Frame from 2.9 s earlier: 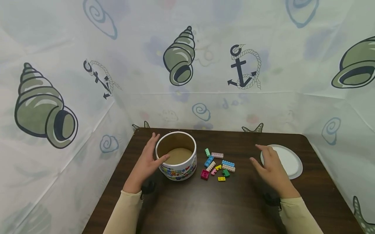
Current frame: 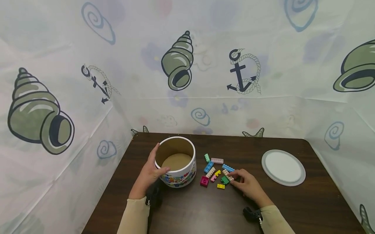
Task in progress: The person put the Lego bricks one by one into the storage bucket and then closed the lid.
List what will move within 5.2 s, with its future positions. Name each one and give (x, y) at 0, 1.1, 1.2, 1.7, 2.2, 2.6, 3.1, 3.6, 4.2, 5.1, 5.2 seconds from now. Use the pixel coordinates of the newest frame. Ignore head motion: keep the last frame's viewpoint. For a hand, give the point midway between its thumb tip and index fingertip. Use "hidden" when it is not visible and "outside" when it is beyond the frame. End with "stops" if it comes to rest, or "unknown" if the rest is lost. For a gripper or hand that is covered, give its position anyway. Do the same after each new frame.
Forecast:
long cream Lego brick: (228, 175) (228, 155) (224, 150) (202, 135) (180, 133) (177, 138) (166, 158) hidden hidden hidden hidden
right hand: (224, 178) (225, 156) (221, 152) (198, 138) (176, 135) (174, 141) (176, 141) (178, 145) (190, 145) (227, 157) (231, 159)

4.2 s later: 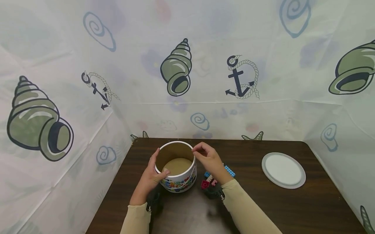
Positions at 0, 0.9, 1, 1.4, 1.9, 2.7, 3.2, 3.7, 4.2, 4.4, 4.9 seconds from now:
white patterned storage bucket: (176, 166) (176, 166) (176, 166) (176, 166) (176, 166) (176, 166) (178, 163) (182, 159) stops
long blue Lego brick: (230, 171) (230, 171) (230, 171) (230, 171) (228, 172) (229, 172) (229, 172) (226, 171) (216, 152) (207, 148) (176, 139)
left hand: (160, 160) (159, 160) (159, 160) (159, 160) (159, 160) (159, 160) (162, 156) (165, 151) stops
right hand: (188, 152) (227, 163) (230, 165) (227, 169) (224, 170) (224, 171) (224, 172) (224, 170) (216, 152) (208, 146) (180, 136)

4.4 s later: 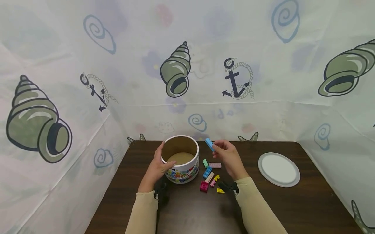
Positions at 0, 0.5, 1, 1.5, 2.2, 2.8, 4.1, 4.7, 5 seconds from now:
long blue Lego brick: (210, 144) (182, 135) (177, 137) (181, 159) stops
right hand: (208, 145) (180, 135) (174, 139) (174, 140) (178, 141) (200, 154) (216, 165) stops

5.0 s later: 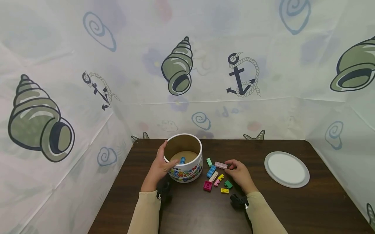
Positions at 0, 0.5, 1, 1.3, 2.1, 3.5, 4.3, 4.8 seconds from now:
long pale pink Lego brick: (221, 165) (222, 163) (224, 163) (227, 161) (219, 144) (182, 137) hidden hidden
right hand: (220, 167) (221, 164) (225, 162) (227, 160) (221, 143) (182, 131) stops

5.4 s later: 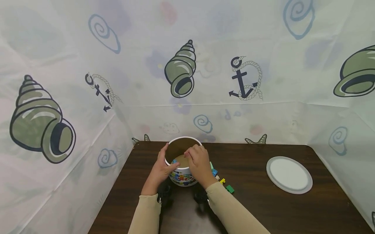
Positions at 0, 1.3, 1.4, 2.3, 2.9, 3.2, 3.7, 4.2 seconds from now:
dark green Lego brick: (230, 189) (230, 189) (230, 189) (229, 189) (232, 184) (238, 181) (237, 179) (235, 171)
right hand: (180, 155) (230, 175) (230, 175) (222, 187) (225, 183) (227, 181) (227, 178) (224, 169)

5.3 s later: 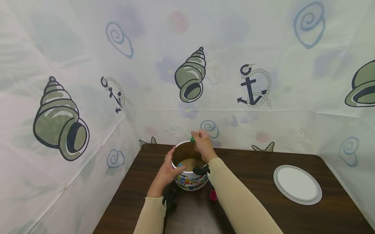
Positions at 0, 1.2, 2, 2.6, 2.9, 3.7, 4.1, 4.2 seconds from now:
dark green Lego brick: (193, 140) (192, 164) hidden hidden hidden hidden hidden hidden
right hand: (190, 135) (188, 133) (188, 138) (185, 167) (202, 170) (231, 181) (225, 186) (224, 186)

